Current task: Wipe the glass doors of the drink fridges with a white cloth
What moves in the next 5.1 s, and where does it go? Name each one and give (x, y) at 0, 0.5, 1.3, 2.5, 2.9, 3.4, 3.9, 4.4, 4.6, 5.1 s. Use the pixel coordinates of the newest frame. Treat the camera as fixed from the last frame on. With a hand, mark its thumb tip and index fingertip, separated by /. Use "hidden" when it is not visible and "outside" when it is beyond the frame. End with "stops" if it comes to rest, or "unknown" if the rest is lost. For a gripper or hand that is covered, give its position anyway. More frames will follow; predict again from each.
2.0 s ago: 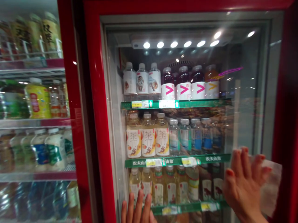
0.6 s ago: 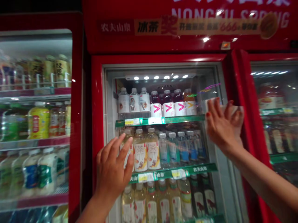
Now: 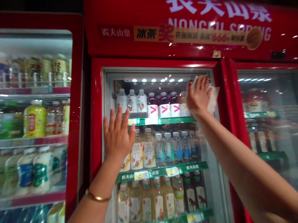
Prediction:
white cloth: (205, 97) (200, 90) (188, 92) (166, 87) (150, 102) (152, 115) (163, 144) (181, 159) (200, 154) (172, 189)
left hand: (133, 126)/(129, 109) (131, 122)/(129, 109) (124, 112)/(122, 97) (133, 95)/(129, 83) (130, 97)/(129, 85) (128, 105)/(126, 92) (126, 132)/(127, 116) (131, 186)/(128, 170) (135, 197)/(128, 184) (134, 202)/(130, 187)
right hand: (188, 85)/(198, 78) (184, 75)/(195, 68) (178, 88)/(180, 77) (155, 88)/(151, 74) (139, 113)/(132, 99) (144, 127)/(135, 114) (152, 158)/(145, 142) (168, 168)/(165, 152) (186, 164)/(194, 149) (165, 206)/(162, 186)

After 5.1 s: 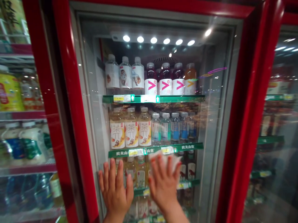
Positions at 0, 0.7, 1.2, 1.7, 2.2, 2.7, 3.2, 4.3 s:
white cloth: (165, 165) (207, 172) (210, 177) (208, 177) (208, 172) (203, 180) (206, 185) (196, 193)
left hand: (127, 175)/(121, 164) (128, 196)/(122, 188) (132, 196)/(123, 188) (129, 200)/(123, 190) (126, 200)/(123, 191) (125, 207)/(121, 199) (127, 210)/(122, 202) (129, 212)/(124, 202)
right hand: (157, 179)/(155, 162) (188, 178)/(198, 165) (192, 181)/(199, 170) (190, 180)/(201, 168) (189, 177)/(198, 167) (188, 185)/(197, 175) (195, 190)/(205, 181) (185, 193)/(196, 185)

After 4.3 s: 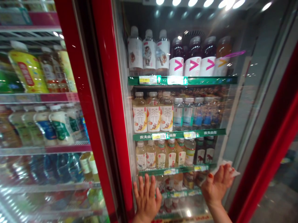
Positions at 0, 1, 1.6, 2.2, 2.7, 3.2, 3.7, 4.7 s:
white cloth: (221, 174) (221, 174) (222, 159) (186, 176) (197, 167) (205, 156) (216, 153) (221, 142)
left hand: (156, 187)/(153, 179) (156, 186)/(153, 179) (156, 186)/(153, 179) (157, 184)/(157, 172) (163, 157)/(165, 146) (155, 162)/(155, 153) (153, 166)/(153, 156) (155, 165)/(154, 156)
right hand: (208, 174)/(222, 167) (209, 174)/(222, 167) (202, 165)/(213, 155) (181, 174)/(174, 168) (190, 165)/(186, 156) (194, 156)/(193, 145) (201, 158)/(205, 146) (198, 146)/(207, 134)

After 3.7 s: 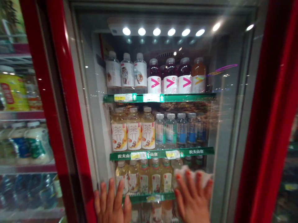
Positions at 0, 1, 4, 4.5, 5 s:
white cloth: (193, 181) (194, 169) hidden hidden (167, 188)
right hand: (179, 185)/(179, 173) (174, 171)/(179, 158) unknown

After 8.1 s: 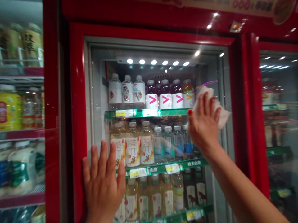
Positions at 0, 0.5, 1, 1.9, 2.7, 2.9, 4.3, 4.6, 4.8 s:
white cloth: (210, 110) (178, 91) (156, 71) (232, 144) outside (225, 208) (191, 205) outside (228, 217)
left hand: (121, 162)/(114, 145) (119, 162)/(114, 145) (126, 147)/(116, 127) (124, 148)/(117, 127) (127, 207)/(131, 190) outside/(132, 219) unknown
right hand: (185, 121)/(194, 103) (160, 97)/(167, 77) (135, 76)/(145, 56) (204, 153)/(214, 136) outside (205, 217)/(216, 200) (174, 221)/(172, 203) outside/(217, 211) (213, 216)/(223, 200)

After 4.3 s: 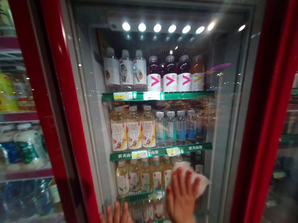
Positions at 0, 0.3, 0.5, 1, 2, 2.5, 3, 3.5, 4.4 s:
white cloth: (189, 180) (212, 198) (222, 189) (221, 192) (219, 201) (202, 221) outside outside outside
right hand: (172, 191)/(171, 178) (203, 195)/(212, 184) (208, 188)/(220, 177) (206, 189)/(219, 179) (202, 210)/(201, 200) unknown

